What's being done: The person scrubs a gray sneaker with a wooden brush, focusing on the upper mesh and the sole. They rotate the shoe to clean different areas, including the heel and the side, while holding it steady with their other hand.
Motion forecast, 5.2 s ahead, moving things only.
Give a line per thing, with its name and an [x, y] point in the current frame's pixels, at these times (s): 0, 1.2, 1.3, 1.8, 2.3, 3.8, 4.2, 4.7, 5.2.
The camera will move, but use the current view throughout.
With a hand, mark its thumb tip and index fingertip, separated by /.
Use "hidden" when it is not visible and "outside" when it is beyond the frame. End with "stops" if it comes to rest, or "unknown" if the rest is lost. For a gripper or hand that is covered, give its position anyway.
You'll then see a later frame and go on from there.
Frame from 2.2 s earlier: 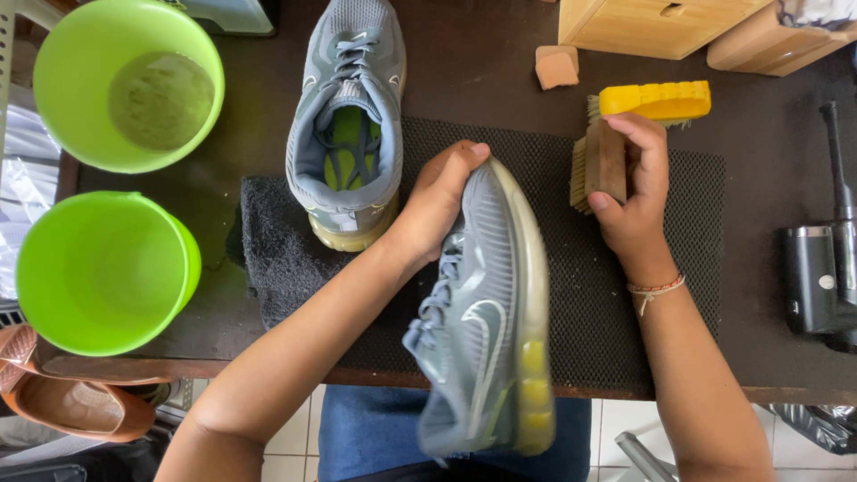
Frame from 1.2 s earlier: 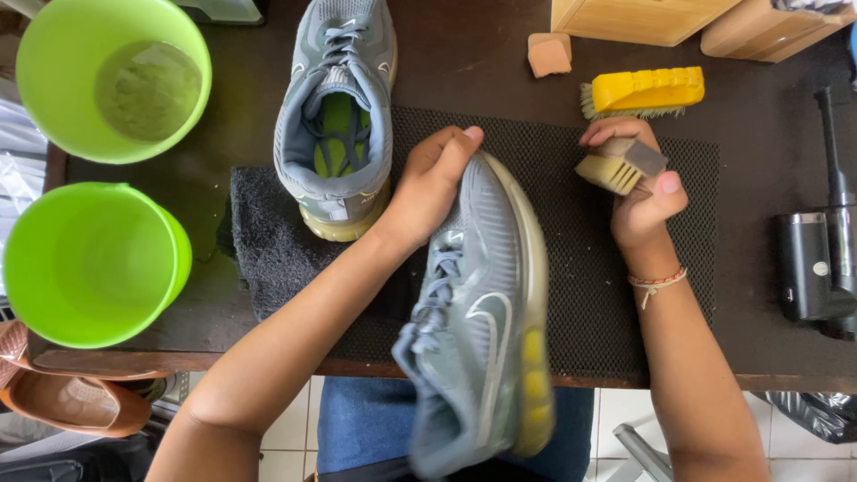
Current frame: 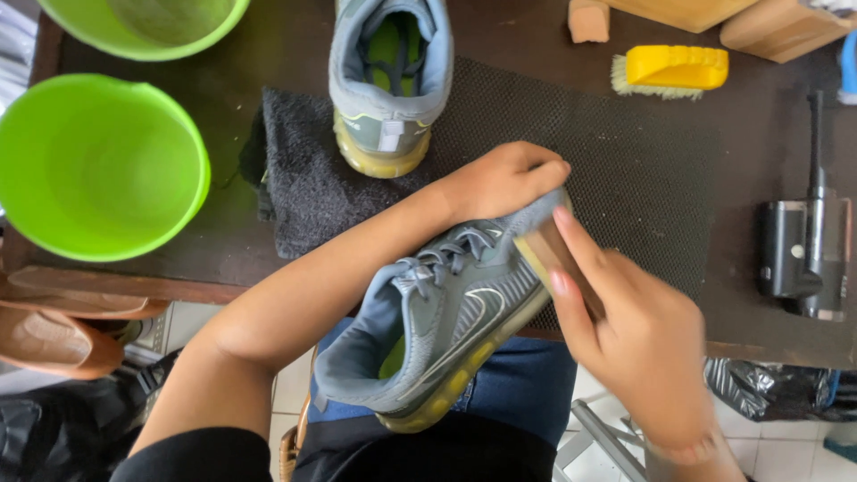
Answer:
gray sneaker: [442, 315] [446, 314] [447, 316] [447, 313] [449, 312] [486, 293] stops
wooden brush: [552, 262] [576, 263] [562, 295] [550, 283] [598, 263] [535, 272] [531, 288] stops
left hand: [566, 166]/[542, 194] [561, 167]/[533, 190] [560, 168]/[535, 194] [563, 167]/[536, 195] [561, 168]/[534, 190] [558, 121]/[513, 154] stops
right hand: [565, 271]/[560, 217] [585, 282]/[586, 232] [568, 311]/[558, 262] [558, 302]/[548, 258] [606, 276]/[605, 224] [534, 291]/[527, 232] [530, 308]/[521, 250] stops

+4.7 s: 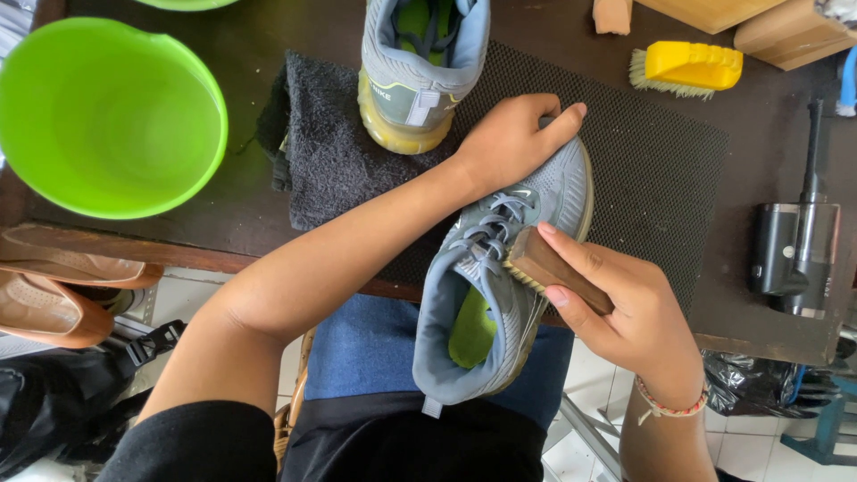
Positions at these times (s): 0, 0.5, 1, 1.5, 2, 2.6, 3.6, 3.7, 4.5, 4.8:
wooden brush: [553, 270] [554, 270] [554, 271] [555, 272] [556, 272] [556, 271] [562, 294] [562, 294] [607, 232] [667, 204]
right hand: [553, 288]/[550, 231] [553, 290]/[551, 231] [555, 292]/[552, 232] [556, 291]/[553, 232] [558, 291]/[554, 232] [557, 291]/[555, 232] [565, 313]/[558, 254] [565, 315]/[556, 255] [606, 245]/[617, 192] [698, 211]/[679, 171]

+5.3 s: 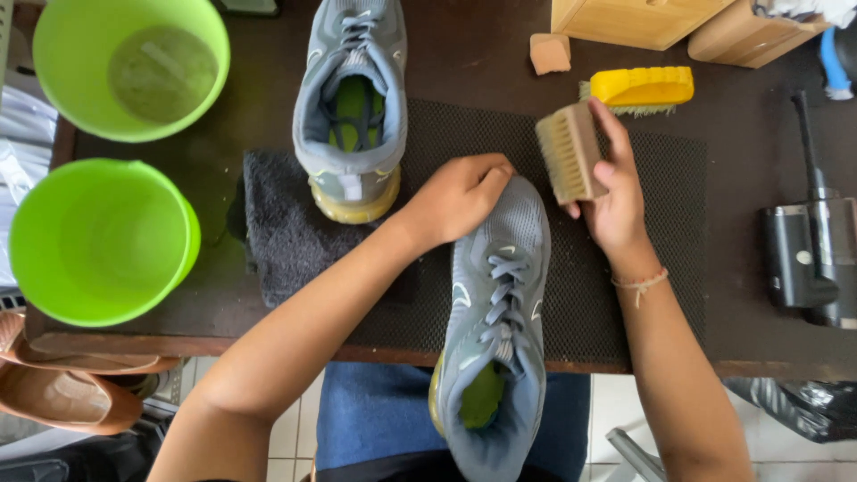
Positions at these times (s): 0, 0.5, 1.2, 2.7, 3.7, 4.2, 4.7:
wooden brush: [572, 154] [555, 173] [561, 149] [555, 170] [556, 155] stops
right hand: [604, 165]/[598, 103] [575, 202]/[557, 133] [553, 180]/[569, 115] [543, 214]/[551, 132] [551, 180]/[557, 120] stops

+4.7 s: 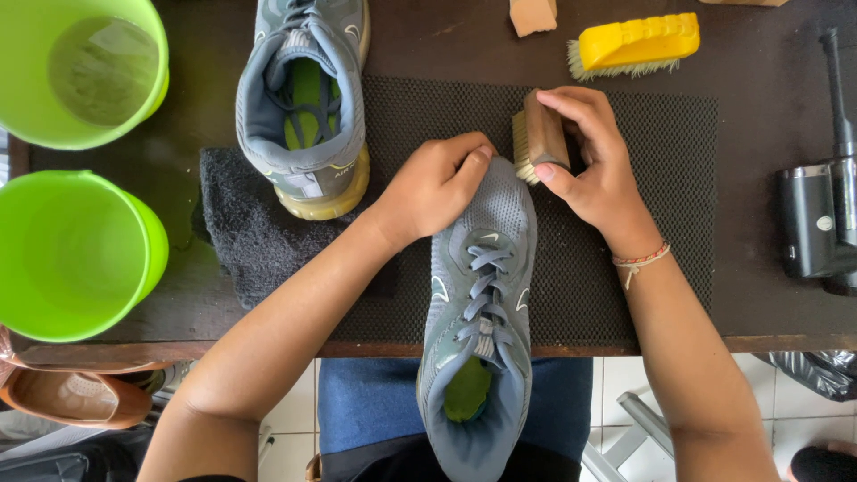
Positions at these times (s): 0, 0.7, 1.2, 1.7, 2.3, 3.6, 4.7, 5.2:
right hand: [536, 168]/[541, 99] [530, 168]/[548, 89] [529, 175]/[547, 92] [535, 189]/[542, 101] [531, 180]/[546, 97] [532, 166]/[553, 89] [529, 173]/[549, 94] [524, 176]/[539, 98]

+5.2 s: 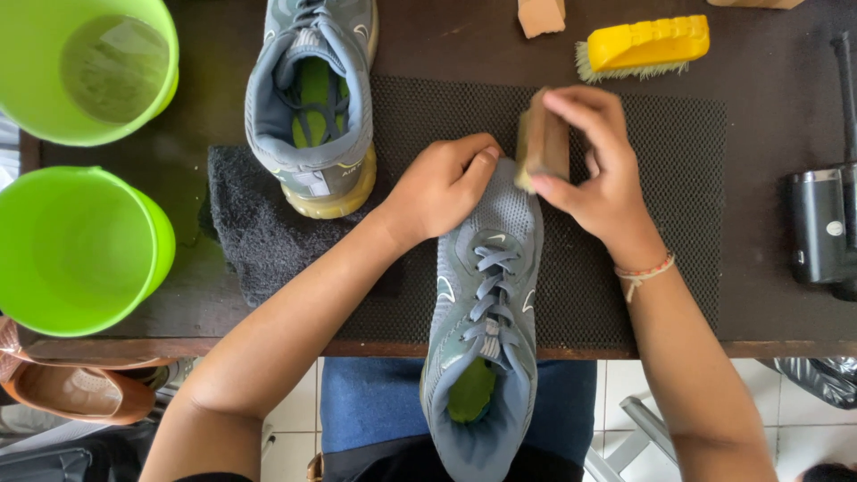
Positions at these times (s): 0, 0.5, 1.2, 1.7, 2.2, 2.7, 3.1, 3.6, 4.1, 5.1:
wooden brush: [542, 142] [531, 141] [560, 137] [526, 158] [501, 174] [487, 168] [477, 174] [455, 240] [476, 212] [608, 148]
left hand: [492, 152]/[486, 179] [491, 154]/[475, 181] [491, 149]/[516, 175] [500, 150]/[502, 180] [491, 159]/[511, 157] [488, 164]/[504, 157] [500, 162]/[501, 158] [508, 181]/[505, 164] [511, 156]/[512, 159] [519, 158]/[523, 174]
right hand: [531, 177]/[547, 99] [524, 183]/[535, 100] [528, 184]/[575, 98] [501, 204]/[532, 125] [485, 221]/[504, 136] [476, 207]/[481, 129] [464, 223]/[466, 140] [453, 297]/[441, 210] [459, 265]/[469, 173] [611, 194]/[639, 108]

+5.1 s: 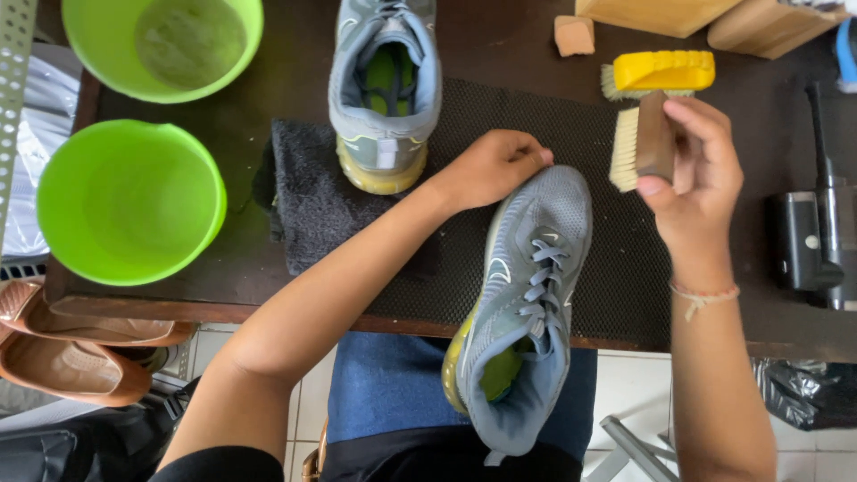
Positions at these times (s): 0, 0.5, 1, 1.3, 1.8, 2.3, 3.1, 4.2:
gray sneaker: [522, 305] [530, 311] [541, 309] [534, 316] [600, 329] [544, 305] [530, 309] [534, 309]
wooden brush: [643, 142] [656, 144] [640, 142] [638, 143] [637, 140] [630, 157] [580, 218] [598, 156]
left hand: [551, 154]/[550, 170] [567, 171]/[574, 172] [583, 184]/[608, 188] [560, 173]/[608, 196] [571, 184]/[572, 204] [557, 139]/[541, 175] [548, 138]/[521, 174] [548, 142]/[543, 179]
right hand: [646, 180]/[670, 110] [706, 172]/[667, 121] [689, 171]/[655, 116] [690, 172]/[654, 117] [686, 166]/[650, 115] [638, 200]/[651, 121] [527, 250]/[565, 171] [557, 166]/[594, 112]

